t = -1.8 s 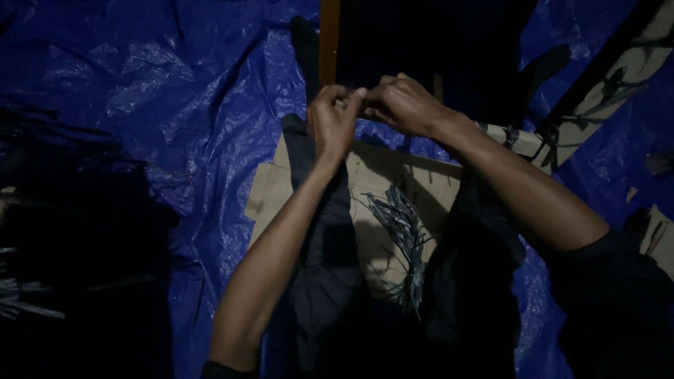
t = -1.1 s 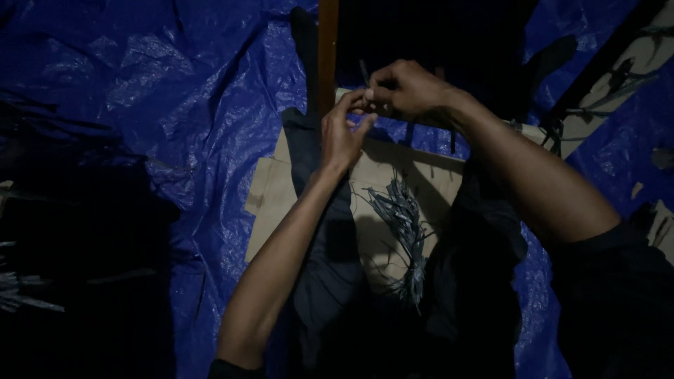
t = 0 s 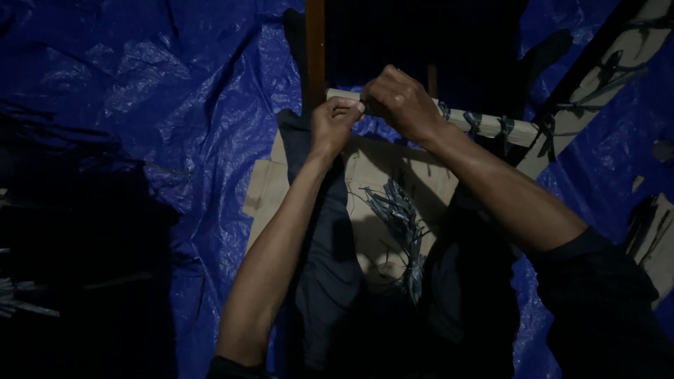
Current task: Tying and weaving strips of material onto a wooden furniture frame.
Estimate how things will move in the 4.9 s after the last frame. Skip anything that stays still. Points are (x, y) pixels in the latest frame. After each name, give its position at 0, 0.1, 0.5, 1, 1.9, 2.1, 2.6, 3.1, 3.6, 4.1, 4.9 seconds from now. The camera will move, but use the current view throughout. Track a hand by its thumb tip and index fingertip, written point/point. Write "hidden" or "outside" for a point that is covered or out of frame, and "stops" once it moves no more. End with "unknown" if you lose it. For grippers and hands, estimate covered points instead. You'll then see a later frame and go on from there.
grey plastic tie strip: (363, 104) (363, 104) (362, 102) (363, 103) (361, 102) (362, 97) (364, 85) (361, 90) (363, 92) (366, 93) (371, 94)
left hand: (362, 105)/(359, 106) (360, 106)/(358, 106) (345, 125)/(341, 127) (350, 116)/(347, 120) (352, 120)/(348, 125) (349, 114)/(346, 117) (362, 73)/(356, 70) (344, 88)/(348, 71) (358, 91)/(350, 69) (359, 86)/(365, 78) (358, 86)/(355, 80)
right hand: (382, 97)/(370, 96) (382, 102)/(368, 96) (377, 79)/(378, 75) (381, 82)/(377, 78) (365, 90)/(368, 86) (364, 82)/(368, 81) (363, 87)/(361, 82) (362, 85)/(363, 88) (366, 91)/(368, 86) (371, 99)/(374, 82) (376, 110)/(378, 104)

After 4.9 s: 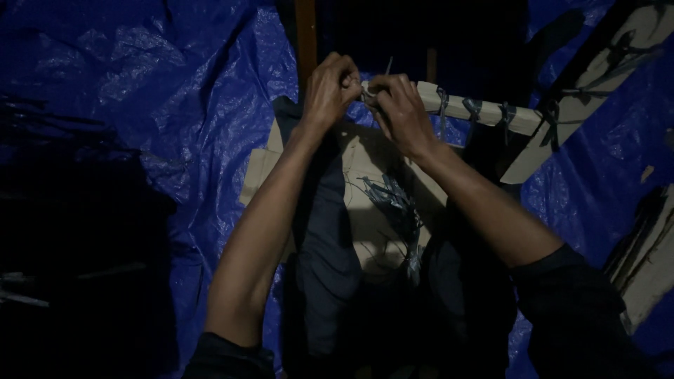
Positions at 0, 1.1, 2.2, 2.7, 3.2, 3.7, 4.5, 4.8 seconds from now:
bundle of grey plastic strips: (400, 211) (389, 183) (393, 175) (388, 181) (409, 200) (390, 208) stops
grey plastic tie strip: (368, 93) (389, 87) stops
grey plastic tie strip: hidden hidden hidden (379, 117) (358, 109) (394, 27) (364, 96) (357, 110)
left hand: (356, 84)/(353, 78) (348, 170)/(349, 161) (383, 165)/(378, 171) (381, 131)/(376, 133) (355, 103)/(360, 105) (343, 118)/(346, 112) (359, 114)/(366, 117) (343, 106)/(340, 111)
right hand: (374, 108)/(376, 102) (388, 200)/(395, 187) (390, 207)/(395, 188) (396, 211)/(399, 191) (398, 187)/(419, 156) (430, 39)/(432, 49) (389, 70)/(388, 69) (360, 133)/(359, 135)

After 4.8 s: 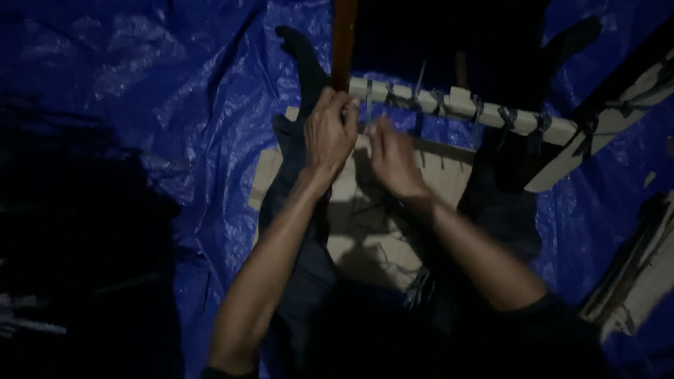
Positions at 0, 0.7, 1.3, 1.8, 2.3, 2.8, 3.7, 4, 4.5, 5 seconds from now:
grey plastic tie strip: (369, 105) (369, 60) (350, 86) (352, 78) (350, 74) (356, 81) (358, 82) (355, 81) (354, 78) (354, 68)
left hand: (354, 101)/(350, 106) (375, 66)/(370, 67) (347, 82)/(346, 91) (349, 83)/(346, 84) (344, 63)/(343, 63) (346, 84)/(347, 69) (346, 98)/(345, 98) (347, 98)/(347, 99) (345, 95)/(343, 98) (356, 55)/(347, 54)
right hand: (371, 130)/(369, 131) (373, 53)/(368, 48) (366, 116)/(365, 111) (357, 76)/(358, 72) (355, 74)/(355, 72) (369, 84)/(365, 78) (368, 59)/(376, 61) (358, 63)/(365, 63) (361, 56)/(363, 59) (357, 69)/(353, 62)

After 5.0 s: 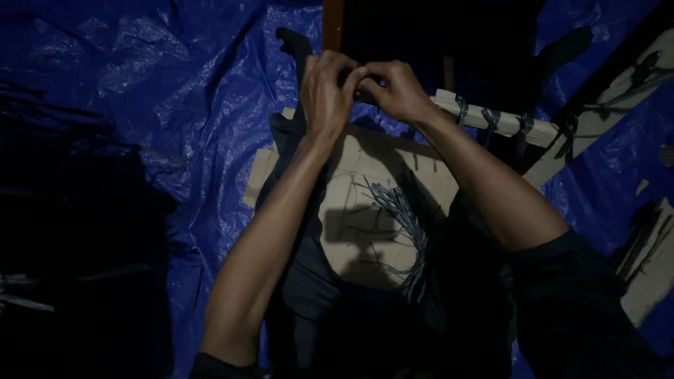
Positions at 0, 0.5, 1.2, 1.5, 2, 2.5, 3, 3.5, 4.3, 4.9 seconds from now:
grey plastic tie strip: (358, 81) (356, 84) (351, 81) (349, 83) (349, 83) (346, 85) (343, 88) (339, 87) (340, 87) (338, 80)
left hand: (360, 68)/(351, 67) (346, 88)/(346, 85) (352, 86)/(348, 81) (349, 84)/(346, 79) (349, 87)/(345, 81) (348, 83)/(341, 81) (345, 88)/(339, 84) (342, 96)/(320, 92) (339, 87)/(335, 83) (346, 91)/(341, 88)
right hand: (361, 82)/(357, 75) (360, 72)/(365, 76) (356, 72)/(363, 70) (355, 76)/(358, 71) (355, 75)/(358, 70) (353, 79)/(355, 72) (352, 86)/(349, 77) (353, 81)/(356, 78) (347, 81)/(350, 79) (348, 77)/(353, 80)

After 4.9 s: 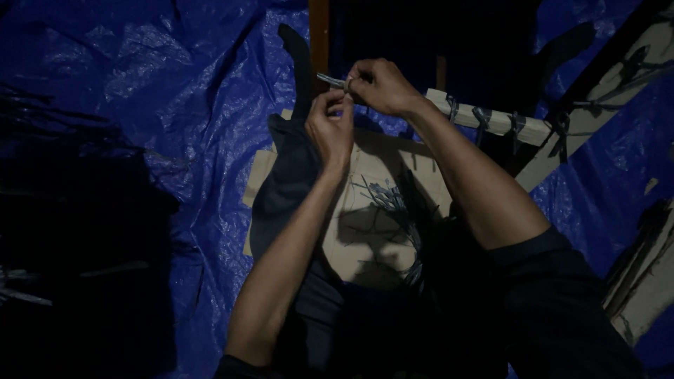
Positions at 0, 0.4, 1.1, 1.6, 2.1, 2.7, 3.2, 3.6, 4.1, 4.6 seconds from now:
wooden chair frame: (436, 105) (436, 105) (453, 111) (456, 140) (456, 136) (460, 127) (456, 130) (462, 135) (460, 175) (460, 175)
grey plastic tie strip: (341, 84) (339, 87) (349, 112) stops
left hand: (348, 96)/(343, 92) (351, 96)/(346, 98) (335, 91)/(315, 83) (340, 97)/(313, 80) (340, 100)/(314, 85) (345, 104)/(319, 88) (343, 105)/(319, 88) (340, 136)/(324, 114) (338, 225)/(326, 203) (352, 269)/(344, 253)
right hand: (351, 82)/(356, 84) (345, 83)/(353, 82) (520, 109)/(546, 92) (559, 143)/(608, 138) (558, 136)/(611, 132) (567, 117)/(597, 112) (567, 120)/(622, 112) (572, 117)/(626, 108) (568, 175)/(613, 166) (572, 341)/(606, 356)

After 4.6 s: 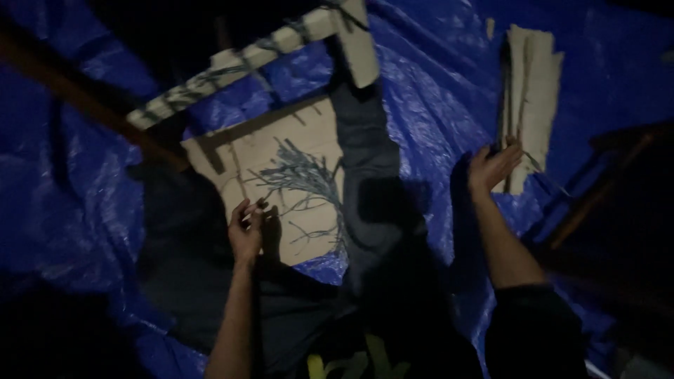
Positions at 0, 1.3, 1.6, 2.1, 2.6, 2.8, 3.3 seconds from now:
long cardboard piece: (532, 107) (434, 89) (228, 146) (78, 190) (68, 152) (70, 125) (116, 113)
left hand: (259, 210)/(248, 201) (285, 212)/(282, 200) (260, 213)/(248, 193) (151, 219)/(80, 218) (122, 166)/(34, 168) (112, 139)/(13, 139) (114, 100)/(38, 89)
right hand: (488, 146)/(517, 140) (435, 224)/(441, 180) (330, 220)/(325, 207) (242, 234)/(242, 230) (257, 202)/(247, 199) (279, 212)/(277, 202) (302, 192)/(300, 187)

